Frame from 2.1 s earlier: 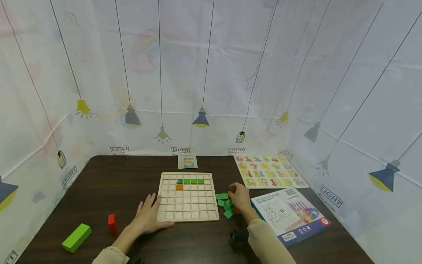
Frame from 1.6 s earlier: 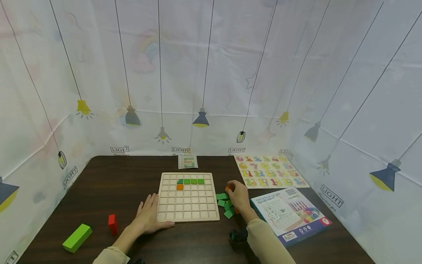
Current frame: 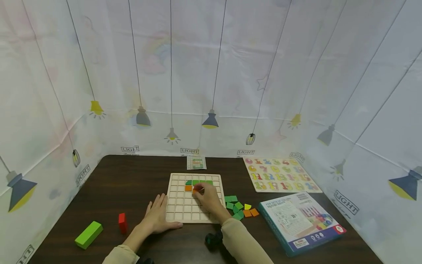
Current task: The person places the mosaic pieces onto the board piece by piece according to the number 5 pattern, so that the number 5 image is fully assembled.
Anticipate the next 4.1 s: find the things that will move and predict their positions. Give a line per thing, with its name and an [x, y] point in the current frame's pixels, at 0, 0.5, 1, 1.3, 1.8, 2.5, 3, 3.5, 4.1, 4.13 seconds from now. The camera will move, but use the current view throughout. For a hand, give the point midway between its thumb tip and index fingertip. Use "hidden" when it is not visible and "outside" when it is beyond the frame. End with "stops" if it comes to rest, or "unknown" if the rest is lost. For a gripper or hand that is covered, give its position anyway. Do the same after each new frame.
right hand: [202, 188] [195, 189] [195, 189] [194, 189] [205, 188] [240, 193] [253, 203] [258, 208] stops

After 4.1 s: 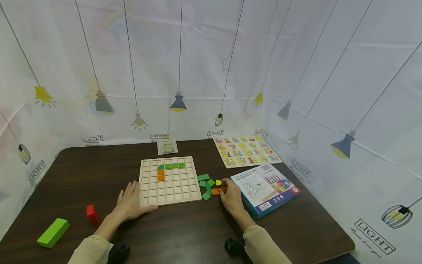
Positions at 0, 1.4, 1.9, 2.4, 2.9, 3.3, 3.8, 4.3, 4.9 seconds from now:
orange square tile: [222, 190] [205, 180] [186, 176] [173, 176] [169, 177] stops
right hand: [228, 185] [212, 175] [193, 171] [180, 170] [175, 171] [175, 171] [180, 170] [189, 171] [205, 175]

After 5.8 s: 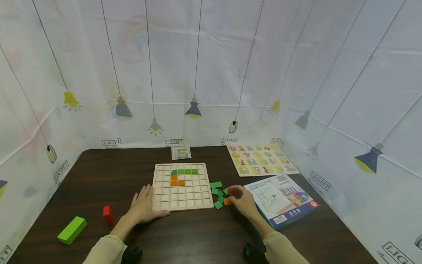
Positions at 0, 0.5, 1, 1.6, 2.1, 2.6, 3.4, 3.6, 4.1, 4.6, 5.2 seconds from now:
orange square tile: [228, 202] [227, 202] [227, 202] [226, 193] [216, 187] [208, 186] [196, 183] [193, 182] [190, 183] stops
right hand: [235, 191] [235, 195] [233, 197] [231, 188] [222, 182] [214, 180] [203, 177] [200, 177] stops

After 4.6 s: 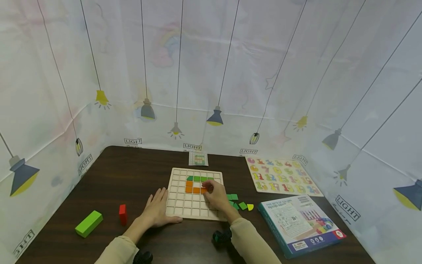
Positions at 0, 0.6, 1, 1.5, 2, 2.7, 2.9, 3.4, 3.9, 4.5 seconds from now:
yellow quarter-circle tile: [251, 207] [251, 207] [251, 207] [251, 207] [248, 206] [245, 205] [245, 205] [245, 205] [241, 200] [227, 194]
right hand: [211, 186] [213, 186] [221, 187] [235, 190] [250, 196] [252, 202] [252, 202] [251, 202] [245, 195] [230, 189]

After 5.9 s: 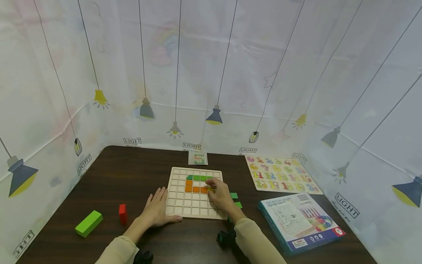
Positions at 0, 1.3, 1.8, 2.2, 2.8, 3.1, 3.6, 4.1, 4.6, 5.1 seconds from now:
green square tile: [234, 195] [234, 195] [234, 195] [234, 195] [233, 195] [233, 195] [231, 192] [220, 193] [213, 194] [211, 196]
right hand: [215, 185] [230, 183] [241, 186] [243, 188] [241, 191] [240, 191] [239, 187] [228, 188] [221, 189] [219, 192]

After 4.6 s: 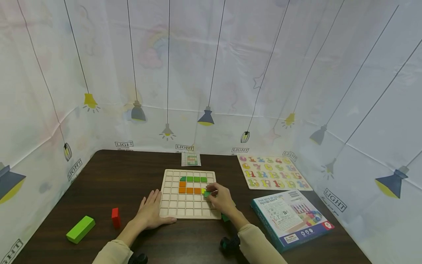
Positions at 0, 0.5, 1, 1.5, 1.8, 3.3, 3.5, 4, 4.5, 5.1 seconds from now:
green square tile: [221, 195] [221, 195] [221, 195] [221, 195] [221, 195] [222, 194] [222, 192] [216, 196] [208, 200] [205, 203]
right hand: [214, 189] [213, 192] [214, 191] [225, 189] [228, 189] [229, 189] [228, 188] [222, 191] [214, 196] [212, 198]

